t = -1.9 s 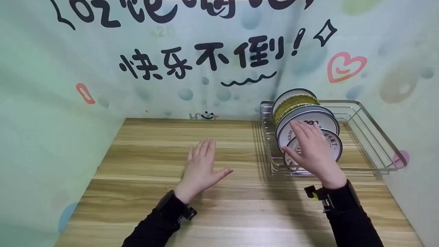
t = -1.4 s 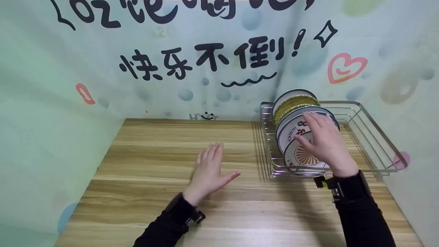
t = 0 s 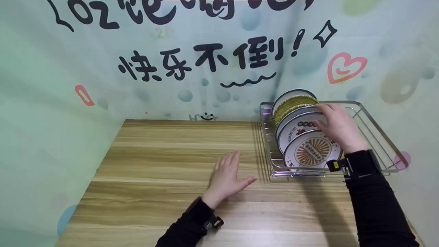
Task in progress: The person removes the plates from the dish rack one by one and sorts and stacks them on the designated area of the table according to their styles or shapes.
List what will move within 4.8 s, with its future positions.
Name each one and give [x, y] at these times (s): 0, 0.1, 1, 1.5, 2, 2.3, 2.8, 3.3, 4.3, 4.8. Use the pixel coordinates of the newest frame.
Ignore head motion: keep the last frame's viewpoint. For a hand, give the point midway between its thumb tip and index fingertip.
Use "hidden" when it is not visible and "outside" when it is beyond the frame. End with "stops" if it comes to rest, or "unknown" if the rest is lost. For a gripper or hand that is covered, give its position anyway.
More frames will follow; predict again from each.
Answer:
white plate with red Chinese characters: [307, 131] [307, 131] [307, 130] [308, 130] [308, 129] [308, 126] [307, 121] [302, 116] [289, 113] [283, 117]
left hand: [246, 159] [246, 159] [255, 157] [257, 155] [256, 153] [259, 149] [262, 143] [260, 139] [258, 132] [254, 129]
right hand: [314, 109] [314, 109] [315, 111] [315, 110] [317, 109] [319, 104] [323, 94] [319, 90] [313, 86] [308, 92]

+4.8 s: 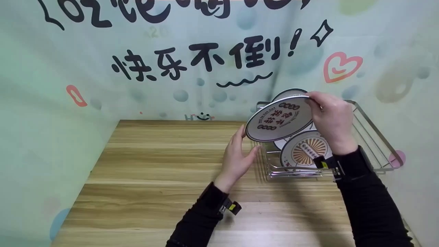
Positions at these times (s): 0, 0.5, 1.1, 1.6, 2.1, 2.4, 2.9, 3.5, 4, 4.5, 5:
white plate with red Chinese characters: [280, 119] [272, 125] [266, 127] [259, 127] [248, 131] [242, 133] [229, 133] [213, 134] [199, 134] [185, 138] [176, 141]
left hand: [250, 130] [246, 130] [239, 131] [230, 128] [219, 128] [213, 130] [200, 132] [186, 134] [173, 138] [162, 142] [153, 146]
right hand: [305, 92] [297, 100] [292, 102] [287, 105] [276, 113] [274, 115] [272, 124] [269, 134] [277, 134] [287, 129] [299, 123]

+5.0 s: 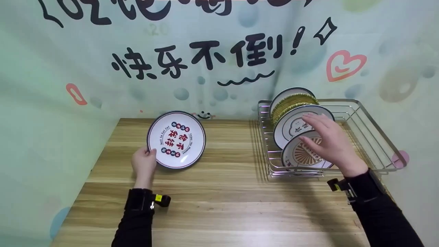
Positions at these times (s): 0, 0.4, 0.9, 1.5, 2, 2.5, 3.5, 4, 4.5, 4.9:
white plate with red Chinese characters: [176, 140] [172, 142] [169, 144] [165, 146] stops
left hand: [153, 144] [150, 145] [148, 147] [144, 149] [144, 151] [141, 152] [140, 141] [152, 139] [163, 140] [176, 141]
right hand: [301, 123] [307, 120] [314, 116] [320, 113] [322, 109] [322, 108] [318, 105] [316, 106] stops

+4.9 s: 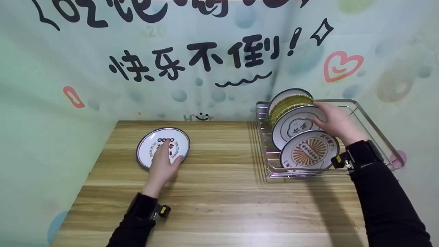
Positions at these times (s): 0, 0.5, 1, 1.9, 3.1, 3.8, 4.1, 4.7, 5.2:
white plate with black flower outline: [301, 127] [301, 127] [301, 128] [302, 129] [301, 125] [296, 117] [291, 115] [278, 115] [268, 118]
left hand: [174, 143] [185, 145] [197, 147] [215, 149] [230, 148] [234, 145] [236, 144] [236, 138] [233, 132]
right hand: [312, 106] [313, 107] [316, 107] [317, 108] [320, 103] [319, 94] [315, 92] [303, 90] [293, 91]

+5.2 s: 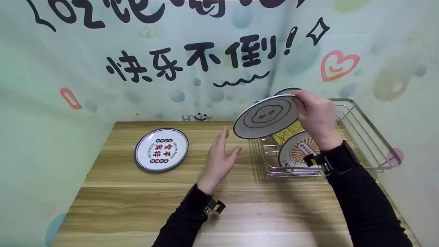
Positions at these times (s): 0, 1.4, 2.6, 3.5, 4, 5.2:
white plate with black flower outline: [266, 117] [250, 125] [242, 127] [227, 125] [215, 121] [181, 124]
left hand: [232, 132] [222, 131] [211, 132] [200, 136] [190, 134] [162, 137]
right hand: [290, 90] [274, 99] [276, 114] [276, 126] [281, 129] [288, 131]

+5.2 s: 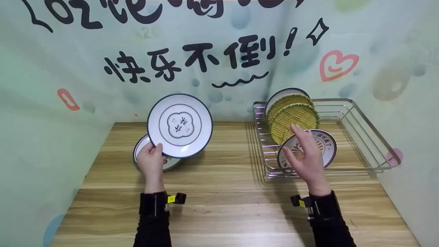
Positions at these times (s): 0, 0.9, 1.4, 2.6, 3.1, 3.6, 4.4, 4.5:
white plate with black flower outline: [180, 126] [168, 135] [163, 141] [159, 148] stops
left hand: [160, 139] [151, 146] [145, 150] [139, 156] [137, 158] [138, 159] [148, 144] [151, 144]
right hand: [287, 133] [290, 132] [290, 132] [301, 130] [303, 129] [306, 127] [309, 123] [308, 124]

